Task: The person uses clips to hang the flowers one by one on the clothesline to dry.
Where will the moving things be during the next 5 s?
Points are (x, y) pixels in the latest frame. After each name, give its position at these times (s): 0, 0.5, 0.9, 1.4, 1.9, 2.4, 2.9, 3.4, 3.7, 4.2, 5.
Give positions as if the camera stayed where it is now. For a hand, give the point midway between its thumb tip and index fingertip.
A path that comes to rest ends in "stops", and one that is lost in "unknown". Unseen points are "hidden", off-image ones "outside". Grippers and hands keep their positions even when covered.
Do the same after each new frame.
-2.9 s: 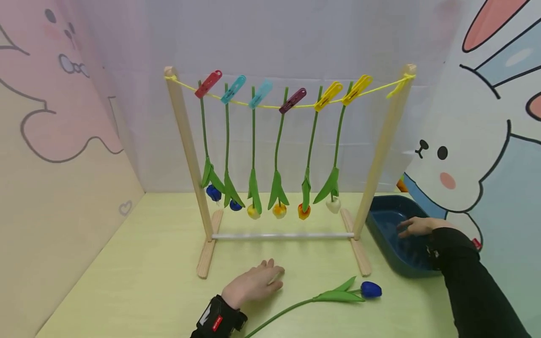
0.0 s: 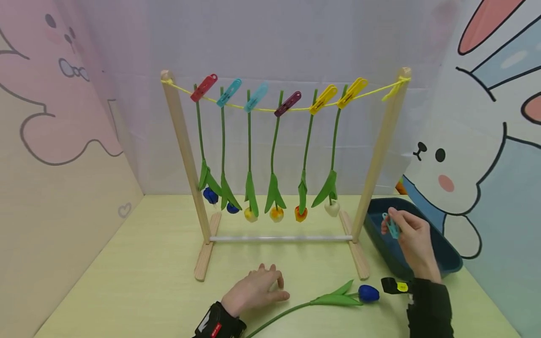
blue artificial tulip: (314, 302) (314, 302) (314, 302) (312, 300) (310, 291) (310, 282) (310, 275) (295, 256) (288, 243) (284, 237) (273, 235)
left hand: (284, 295) (288, 312) (286, 314) (284, 312) (282, 295) (281, 283) (286, 271) (274, 257) (267, 250) (263, 239) (255, 226)

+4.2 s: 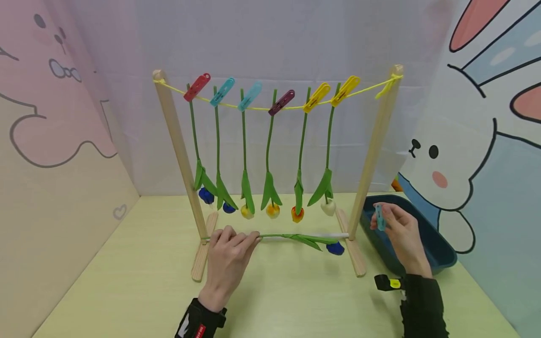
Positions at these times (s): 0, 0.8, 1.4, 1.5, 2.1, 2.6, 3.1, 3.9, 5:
blue artificial tulip: (281, 236) (269, 234) (249, 223) (244, 221) (256, 226) (293, 202) (333, 179) (355, 151) (358, 145)
light blue clothespin: (380, 218) (379, 218) (378, 217) (377, 216) (377, 211) (392, 174) (401, 126) (395, 77) (381, 78)
left hand: (259, 238) (251, 226) (230, 221) (229, 221) (239, 213) (292, 199) (331, 178) (355, 145) (359, 138)
right hand: (377, 207) (376, 208) (375, 207) (375, 207) (378, 202) (397, 169) (407, 121) (407, 63) (390, 62)

